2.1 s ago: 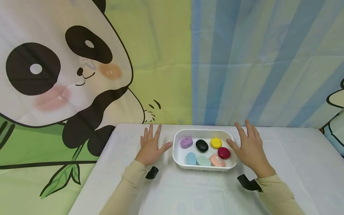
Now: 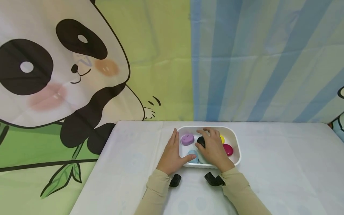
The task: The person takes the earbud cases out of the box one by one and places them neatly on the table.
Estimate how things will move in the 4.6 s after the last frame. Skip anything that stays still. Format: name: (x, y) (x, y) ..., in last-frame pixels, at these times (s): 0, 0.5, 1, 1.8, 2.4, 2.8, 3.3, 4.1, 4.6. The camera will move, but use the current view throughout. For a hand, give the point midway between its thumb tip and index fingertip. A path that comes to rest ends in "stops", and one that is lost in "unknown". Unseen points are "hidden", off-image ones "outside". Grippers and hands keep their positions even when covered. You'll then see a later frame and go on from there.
black earbud case: (201, 142) (201, 142) (204, 142) (204, 140) (212, 134) (221, 132) (235, 128) (247, 131) (248, 134)
right hand: (196, 138) (197, 144) (201, 143) (200, 140) (208, 134) (217, 132) (230, 128) (243, 130) (245, 134)

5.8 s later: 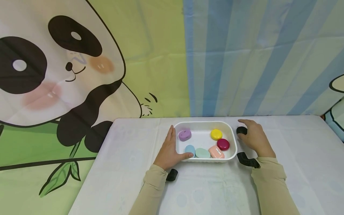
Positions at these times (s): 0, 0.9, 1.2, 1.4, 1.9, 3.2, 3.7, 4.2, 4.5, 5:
mint green earbud case: (203, 153) (203, 153) (203, 153) (203, 153) (203, 153) (201, 149) (202, 145) (210, 141) (214, 139) (226, 137)
right hand: (238, 128) (215, 130) (209, 134) (206, 137) (199, 148) (198, 151) (198, 145) (206, 140) (211, 138) (222, 137)

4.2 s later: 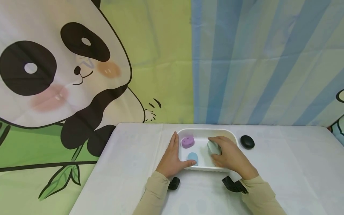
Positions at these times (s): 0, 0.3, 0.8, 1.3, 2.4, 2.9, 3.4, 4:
mint green earbud case: (214, 148) (218, 146) (231, 145) (242, 142) (258, 140) (261, 140) stops
right hand: (210, 147) (215, 145) (226, 144) (237, 141) (256, 139) (260, 139) stops

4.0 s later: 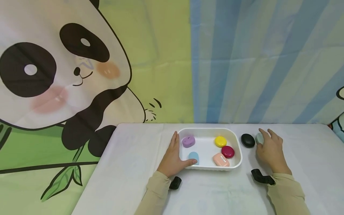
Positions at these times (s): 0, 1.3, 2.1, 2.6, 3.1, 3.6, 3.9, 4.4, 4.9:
light blue earbud case: (193, 157) (193, 157) (193, 157) (193, 157) (193, 155) (194, 155) (197, 152) (204, 146) (214, 141)
right hand: (260, 137) (210, 141) (192, 154) (191, 157) (190, 159) (190, 157) (192, 153) (201, 145) (212, 140)

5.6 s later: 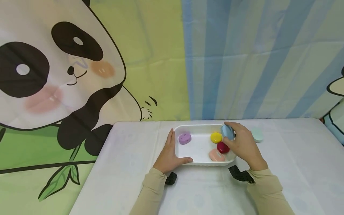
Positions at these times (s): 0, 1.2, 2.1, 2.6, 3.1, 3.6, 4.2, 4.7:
light blue earbud case: (227, 133) (258, 128) (267, 132) (267, 134) stops
right hand: (226, 131) (256, 125) (269, 129) (268, 132) (268, 129) (253, 125) (226, 127) (204, 131)

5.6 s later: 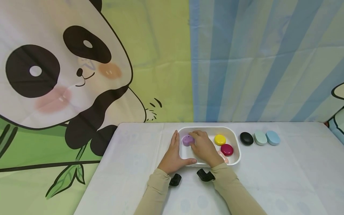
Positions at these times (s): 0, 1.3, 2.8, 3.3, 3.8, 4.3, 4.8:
purple earbud case: (188, 140) (191, 143) (207, 142) (219, 141) (231, 140) (242, 141) (246, 143)
right hand: (188, 139) (188, 145) (204, 141) (216, 140) (229, 140) (241, 139) (244, 142)

